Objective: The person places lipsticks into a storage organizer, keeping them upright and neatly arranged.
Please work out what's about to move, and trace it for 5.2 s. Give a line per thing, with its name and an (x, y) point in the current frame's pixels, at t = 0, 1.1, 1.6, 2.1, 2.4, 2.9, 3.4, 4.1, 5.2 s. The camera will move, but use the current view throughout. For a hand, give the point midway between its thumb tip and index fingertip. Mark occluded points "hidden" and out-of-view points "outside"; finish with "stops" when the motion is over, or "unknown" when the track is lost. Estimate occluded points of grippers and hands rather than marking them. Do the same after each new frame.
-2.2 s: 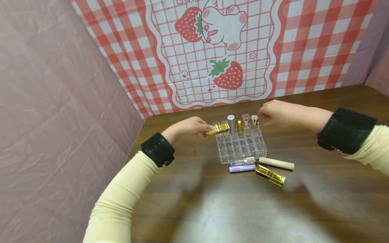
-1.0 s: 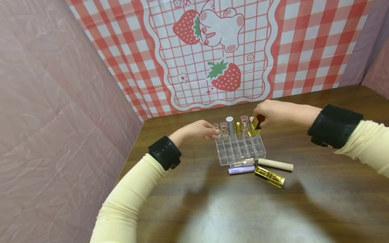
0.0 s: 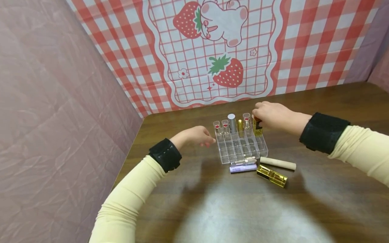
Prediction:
slim beige lipstick tube: (278, 163) (278, 163) (277, 163) (284, 154) (264, 132) (248, 126) (250, 127) (250, 131) (250, 131)
gold square lipstick with black panel: (272, 175) (272, 175) (272, 175) (272, 175) (272, 175) (272, 175) (272, 175) (272, 175) (260, 156)
left hand: (216, 143) (205, 154) (207, 158) (206, 158) (206, 158) (204, 157) (205, 159) (208, 163) (226, 155)
right hand: (262, 124) (287, 144) (293, 166) (290, 146) (269, 123) (251, 118) (251, 118) (264, 134) (276, 161)

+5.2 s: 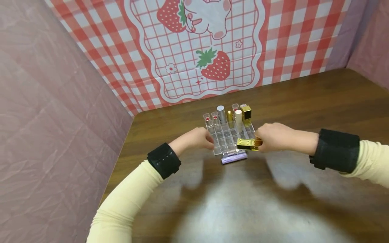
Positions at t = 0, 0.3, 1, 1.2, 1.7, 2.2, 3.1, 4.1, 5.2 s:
gold square lipstick with black panel: (249, 144) (235, 132) (223, 129) (225, 127) (230, 118) stops
clear and silver lipstick: (234, 153) (234, 153) (234, 153) (234, 153) (234, 153) (234, 153) (234, 153) (233, 152) (228, 131)
left hand: (218, 145) (227, 138) (226, 128) (225, 126) (231, 119) (233, 119) (230, 120) (210, 127) (224, 135)
right hand: (264, 147) (251, 134) (251, 127) (256, 126) (262, 127) (263, 129) unknown

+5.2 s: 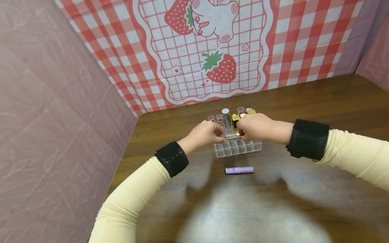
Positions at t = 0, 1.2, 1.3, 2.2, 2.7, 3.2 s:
clear and silver lipstick: (233, 135) (229, 119) (229, 120) (229, 126) stops
slim purple lipstick tube: (239, 170) (239, 170) (239, 170) (239, 170) (241, 174) (229, 150)
left hand: (229, 139) (232, 117) (232, 117) (232, 122) (218, 128) (212, 131)
right hand: (247, 136) (257, 141) (257, 142) (255, 153) (255, 172) (248, 151)

